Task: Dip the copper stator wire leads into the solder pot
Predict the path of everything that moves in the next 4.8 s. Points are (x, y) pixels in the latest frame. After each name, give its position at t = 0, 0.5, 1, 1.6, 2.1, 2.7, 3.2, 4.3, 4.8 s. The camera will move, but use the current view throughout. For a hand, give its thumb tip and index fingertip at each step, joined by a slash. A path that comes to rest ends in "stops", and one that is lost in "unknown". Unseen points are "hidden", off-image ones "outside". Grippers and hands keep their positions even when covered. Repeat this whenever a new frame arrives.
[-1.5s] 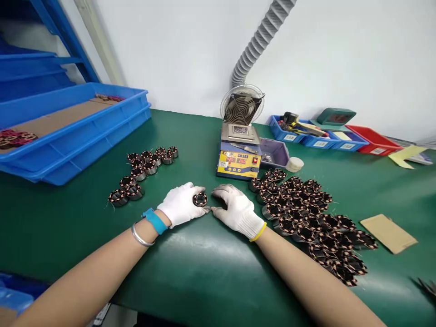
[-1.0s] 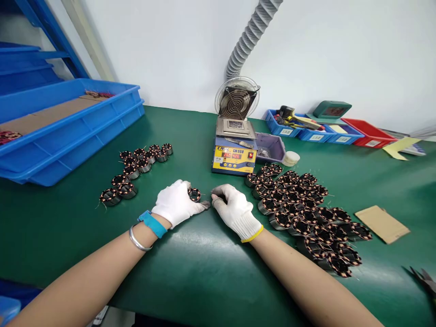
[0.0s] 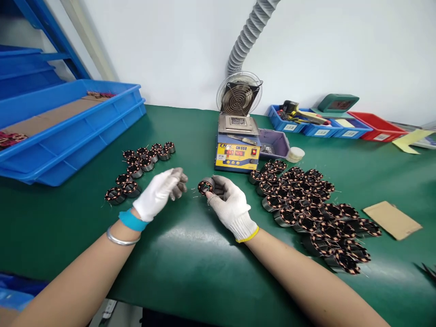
copper-wound black stator: (205, 187) (206, 186) (214, 176) (247, 104) (245, 104) (192, 167) (199, 171) (242, 107) (244, 109)
left hand: (185, 175)/(187, 181) (186, 179)/(185, 188) (192, 181)/(192, 179) (211, 204)/(208, 187) (211, 205)/(208, 187) (202, 185)/(189, 165) (205, 187)/(194, 166) (208, 195)/(201, 172) (208, 195)/(202, 171)
right hand: (207, 192)/(211, 177) (207, 192)/(210, 177) (217, 180)/(220, 165) (246, 113)/(249, 102) (246, 113)/(246, 102) (193, 169)/(199, 151) (200, 167)/(201, 166) (237, 112)/(242, 110) (238, 111)/(244, 112)

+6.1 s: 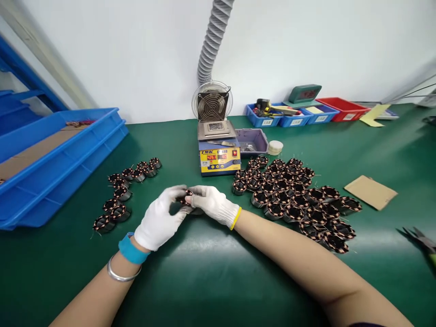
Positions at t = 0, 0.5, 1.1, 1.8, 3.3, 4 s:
copper-wound black stator: (187, 198) (179, 202) (186, 191) (186, 192) (220, 113) (202, 133)
left hand: (189, 206)/(186, 191) (187, 204)/(184, 184) (181, 209)/(180, 214) (146, 189)/(154, 198) (200, 209)/(199, 199) (202, 207)/(197, 193)
right hand: (183, 199)/(182, 194) (179, 201)/(180, 191) (187, 194)/(191, 181) (185, 195)/(191, 182) (218, 123)/(219, 112) (199, 135)/(203, 126)

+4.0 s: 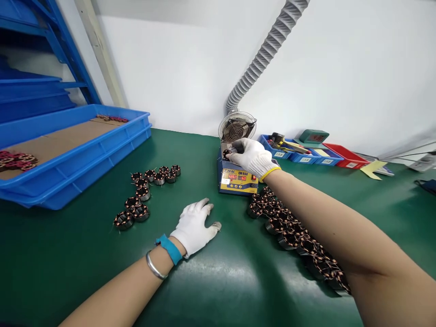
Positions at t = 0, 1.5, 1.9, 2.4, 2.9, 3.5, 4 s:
copper-wound black stator: (230, 153) (203, 203) (229, 167) (240, 142) (238, 144) (239, 142) (231, 185)
left hand: (217, 223)/(212, 208) (207, 211)/(204, 192) (215, 219)/(208, 194) (215, 218)/(210, 197) (215, 218)/(211, 198) (214, 218)/(211, 198) (212, 212)/(206, 193)
right hand: (228, 155)/(232, 148) (202, 198)/(206, 207) (227, 169)/(225, 160) (238, 146)/(237, 138) (237, 148)/(236, 140) (238, 147)/(237, 138) (232, 183)/(224, 177)

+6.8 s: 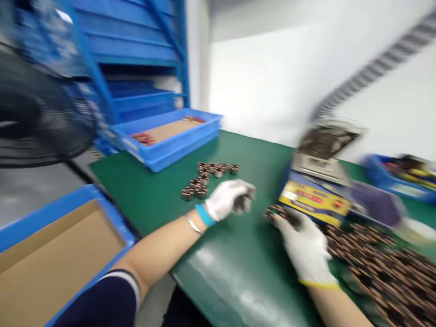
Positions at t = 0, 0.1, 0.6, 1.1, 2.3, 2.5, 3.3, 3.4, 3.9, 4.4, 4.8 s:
copper-wound black stator: hidden (271, 215) (267, 215) (267, 213) (341, 146) (340, 148) (351, 148) (346, 148) (338, 151) (259, 202) (293, 189)
left hand: (255, 189)/(256, 197) (245, 175)/(246, 189) (267, 204)/(256, 209) (264, 198)/(256, 201) (276, 234)/(276, 224) (278, 240)/(278, 226) (281, 240)/(279, 221) (281, 239)/(279, 222) (282, 235)/(278, 212) (264, 210)/(259, 190) (278, 229)/(269, 199)

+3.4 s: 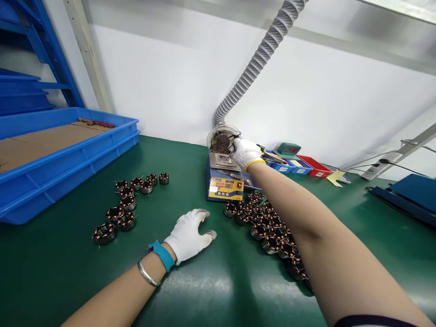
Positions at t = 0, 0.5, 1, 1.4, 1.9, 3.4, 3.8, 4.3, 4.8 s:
copper-wound black stator: (233, 145) (230, 148) (190, 205) (212, 183) (232, 149) (230, 212) (234, 206) stops
copper-wound black stator: (163, 179) (163, 179) (163, 179) (163, 179) (163, 179) (163, 179) (169, 178) (172, 193) (190, 219)
left hand: (212, 231)/(209, 215) (212, 227)/(206, 207) (194, 212)/(187, 194) (208, 223)/(197, 199) (206, 224)/(199, 202) (208, 221)/(201, 200) (180, 184)/(174, 168) (177, 201)/(180, 189) (198, 227)/(190, 219)
right hand: (231, 153)/(234, 147) (226, 156)/(229, 150) (187, 206)/(189, 205) (210, 184)/(210, 177) (230, 153)/(231, 148) (231, 207)/(224, 206) (184, 219)/(187, 202) (193, 217)/(202, 201) (201, 235)/(198, 217)

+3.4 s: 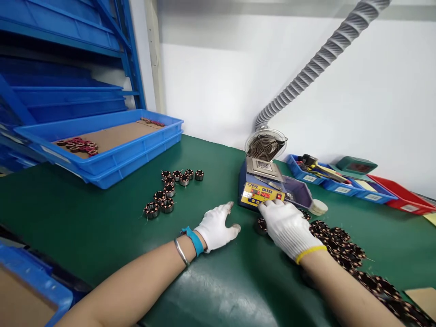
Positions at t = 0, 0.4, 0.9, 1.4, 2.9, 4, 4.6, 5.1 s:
copper-wound black stator: (199, 175) (204, 176) (206, 190) (221, 220) (234, 217) stops
left hand: (238, 226)/(233, 203) (213, 183)/(210, 167) (208, 198)/(213, 188) (226, 229)/(218, 219) (224, 219)/(221, 221) (239, 222)/(229, 227) (237, 223)/(228, 228) (230, 213)/(224, 221)
right hand: (265, 218)/(256, 215) (213, 217)/(218, 201) (222, 218)/(233, 204) (228, 237)/(228, 219) (235, 221)/(236, 207) (237, 217)/(235, 204) (233, 220)/(235, 205) (234, 221)/(236, 205)

